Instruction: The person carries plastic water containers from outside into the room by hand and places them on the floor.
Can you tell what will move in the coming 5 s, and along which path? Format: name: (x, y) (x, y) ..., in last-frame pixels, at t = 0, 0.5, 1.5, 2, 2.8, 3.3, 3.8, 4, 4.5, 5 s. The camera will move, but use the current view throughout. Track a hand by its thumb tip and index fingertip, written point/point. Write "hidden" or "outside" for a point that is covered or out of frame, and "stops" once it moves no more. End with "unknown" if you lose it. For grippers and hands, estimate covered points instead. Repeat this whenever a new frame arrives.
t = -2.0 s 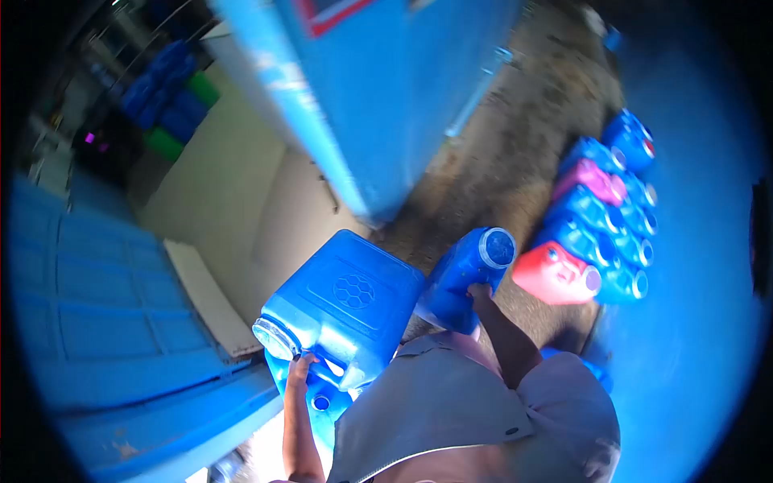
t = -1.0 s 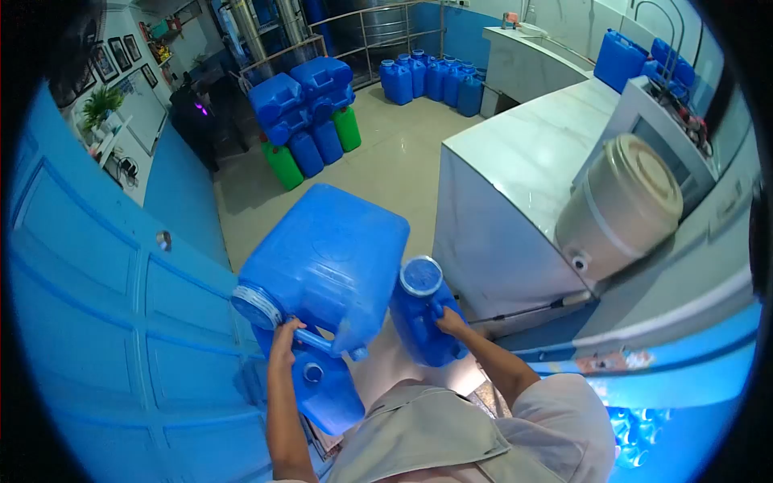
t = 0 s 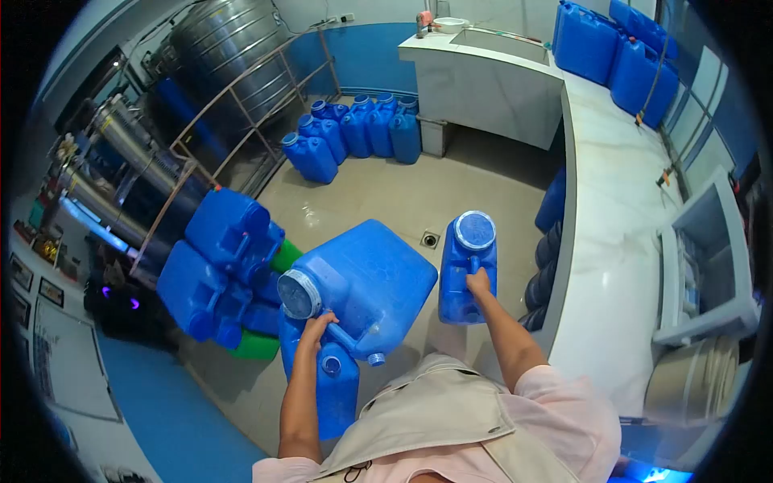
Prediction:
light blue jerrycan with pale cap: (360, 287) (372, 162) (365, 137) (358, 130) (358, 130) hidden hidden hidden hidden hidden
blue jerrycan with teal cap: (324, 377) (306, 162) (335, 115) (337, 116) (331, 108) hidden hidden hidden hidden hidden
blue jerrycan with white-rimmed cap: (467, 268) (439, 161) (385, 130) (376, 131) (369, 115) hidden hidden hidden hidden hidden
left hand: (336, 318)/(334, 316) (343, 156)/(338, 160) (361, 126)/(350, 124) (333, 122)/(332, 123) (342, 117)/(343, 121) (302, 79)/(306, 84) (130, 80)/(127, 93) (97, 122)/(95, 138) (112, 142)/(124, 185) unknown
right hand: (470, 276)/(476, 273) (442, 165)/(452, 167) (381, 132)/(385, 136) (371, 134)/(372, 138) (357, 97)/(362, 104) (221, 112)/(223, 117) (134, 174)/(137, 180) (115, 226)/(119, 230) (83, 383)/(100, 393) unknown

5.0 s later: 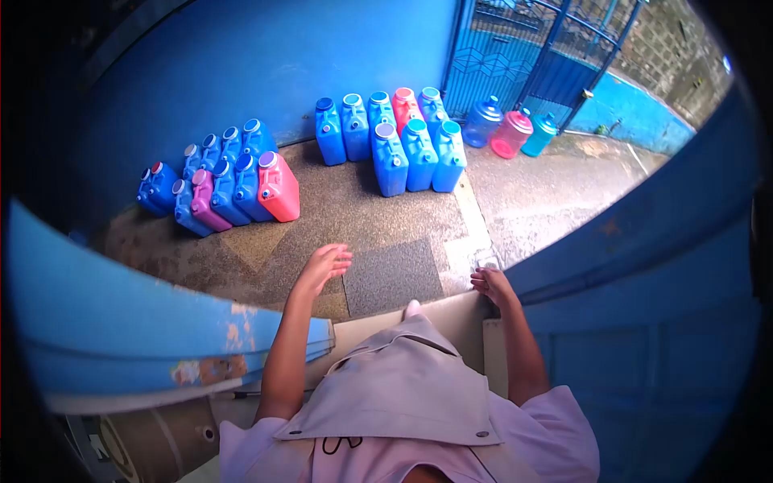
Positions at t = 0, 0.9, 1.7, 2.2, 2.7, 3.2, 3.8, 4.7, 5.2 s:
blue jerrycan with dark blue cap: (330, 133) (330, 133) (324, 135) (306, 169) (315, 195) (353, 242) (469, 363) outside outside
blue jerrycan with wave embossing: (355, 128) (355, 128) (353, 126) (327, 133) (325, 165) (330, 197) (370, 301) outside outside
blue jerrycan with circle embossing: (380, 112) (380, 112) (380, 112) (380, 112) (365, 111) (322, 122) (335, 213) (356, 446) outside
left hand: (341, 247)/(347, 249) (309, 133)/(310, 136) (325, 113)/(326, 109) (317, 118)/(316, 129) (315, 150)/(312, 158) (331, 183)/(329, 196) (422, 299)/(420, 322) outside unknown
right hand: (482, 270)/(475, 270) (379, 131)/(376, 135) (346, 108)/(347, 109) (325, 120)/(319, 119) (362, 110)/(366, 109) (325, 116)/(324, 117) (330, 208)/(323, 210) (347, 449)/(345, 445) outside

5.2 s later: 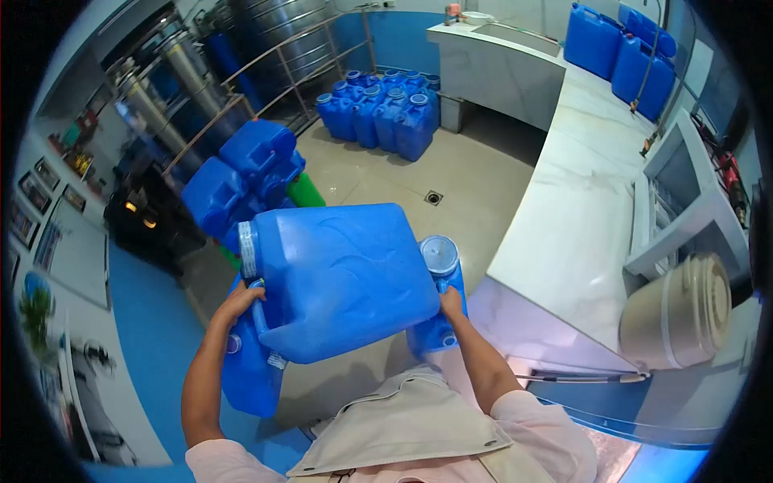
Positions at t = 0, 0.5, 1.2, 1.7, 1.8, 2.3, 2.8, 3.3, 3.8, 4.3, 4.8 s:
blue jerrycan with dark blue cap: (250, 362) (302, 190) (339, 77) (321, 61) (320, 63) (324, 58) (322, 58) (332, 40) (356, 46) (376, 68) (369, 53)
blue jerrycan with wave embossing: (341, 280) (360, 116) (371, 42) (347, 35) (346, 38) (351, 42) (351, 38) (350, 23) (388, 29) (401, 47) (400, 42)
blue jerrycan with circle embossing: (437, 299) (451, 182) (436, 77) (406, 62) (409, 70) (420, 85) stops
left hand: (265, 295)/(261, 282) (317, 141)/(315, 147) (346, 51)/(345, 54) (327, 42)/(326, 45) (326, 46)/(325, 49) (330, 48)/(326, 52) (334, 49)/(329, 52) (329, 33)/(329, 35) (348, 55)/(349, 55) (362, 83)/(363, 82) (371, 59)/(371, 60)
right hand: (434, 291)/(443, 294) (450, 166)/(452, 167) (423, 54)/(426, 55) (390, 58)/(394, 59) (392, 68)/(396, 68) (399, 85)/(403, 82) (333, 41)/(334, 46) (348, 26)/(350, 26) (381, 42)/(384, 41) (394, 64)/(398, 63) (392, 58)/(394, 59)

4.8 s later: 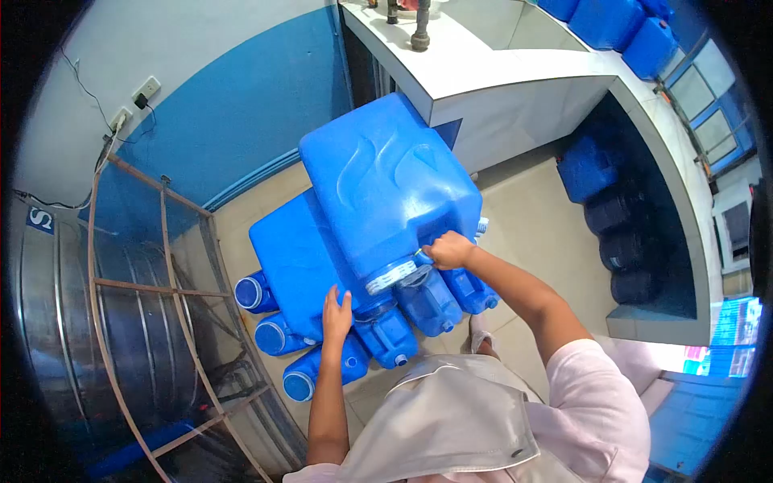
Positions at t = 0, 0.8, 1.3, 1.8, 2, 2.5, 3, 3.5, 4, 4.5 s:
blue jerrycan with wave embossing: (390, 191) (394, 221) hidden hidden hidden hidden hidden hidden hidden hidden
left hand: (349, 296)/(334, 287) (360, 292)/(329, 288) (667, 321)/(666, 315) (712, 369)/(710, 368) (711, 391)/(709, 392) (720, 347)/(719, 345) (733, 331)/(732, 329) (729, 296)/(728, 294) (718, 275)/(717, 273) (711, 268)/(710, 267)
right hand: (437, 263)/(434, 255) (517, 304)/(516, 290) (667, 381)/(665, 378) (675, 416)/(673, 415) (674, 428)/(672, 427) (706, 387)/(705, 386) (720, 361)/(719, 360) (728, 325)/(726, 324) (713, 300)/(712, 300) (700, 290)/(700, 291)

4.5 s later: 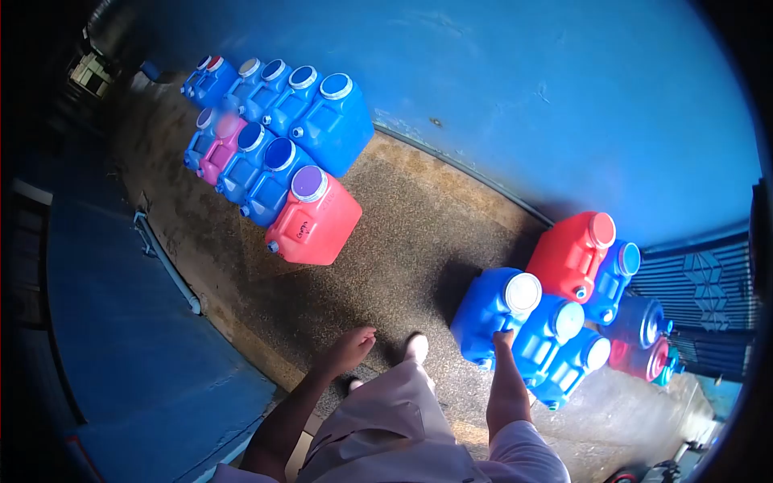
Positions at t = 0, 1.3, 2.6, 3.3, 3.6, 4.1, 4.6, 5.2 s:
blue jerrycan with lavender cap: (493, 314) (169, 288) (171, 253) (184, 254) (188, 259) (181, 254) (169, 248) (134, 299)
red jerrycan with purple cap: (313, 217) (313, 217) (313, 217) (314, 220) (304, 213) (287, 222) (212, 211) (147, 194)
left hand: (373, 339)/(374, 331) (132, 273)/(136, 278) (146, 240)/(147, 241) (156, 242)/(157, 243) (156, 242)/(158, 243) (149, 240)/(151, 240) (137, 240)/(138, 227) (106, 240)/(117, 237)
right hand: (493, 332)/(502, 329) (185, 213)/(184, 218) (221, 169)/(229, 168) (280, 219)/(287, 217) (285, 178)/(285, 183) (254, 198)/(254, 204) (151, 202)/(164, 202) (108, 253)/(113, 249)

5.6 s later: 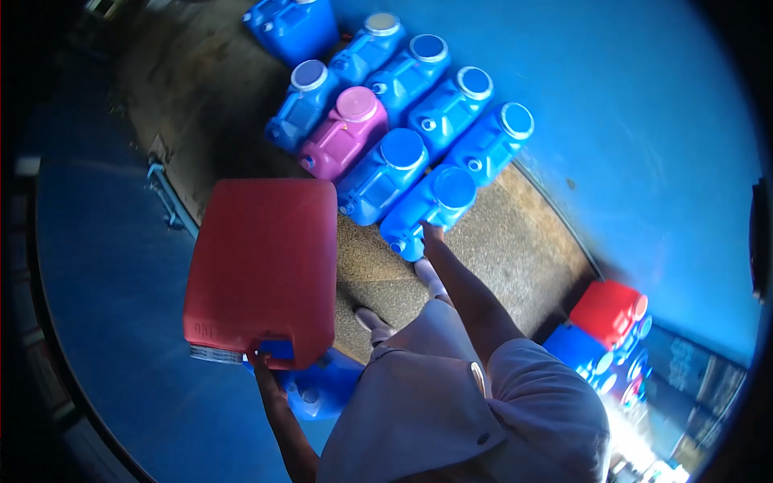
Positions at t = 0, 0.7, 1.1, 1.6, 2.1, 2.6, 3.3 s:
blue jerrycan with lavender cap: (314, 386) (349, 417) (348, 456) (308, 460) (229, 470) (185, 450) (128, 388)
red jerrycan with purple cap: (262, 270) (292, 348) (284, 424) (256, 455) (190, 452) (153, 430) (105, 363)
blue jerrycan with blue cap: (428, 213) (385, 228) (324, 269) (289, 353) (238, 385) (182, 380) (143, 324)
left hand: (261, 348)/(257, 335) (320, 400)/(320, 396) (317, 445)/(319, 440) (273, 463)/(276, 459) (208, 461)/(212, 459) (167, 441)/(169, 440) (115, 376)/(117, 375)
right hand: (414, 219)/(422, 222) (364, 244)/(368, 243) (301, 289)/(309, 283) (267, 377)/(265, 370) (218, 401)/(218, 394) (174, 396)/(174, 393) (132, 338)/(132, 339)

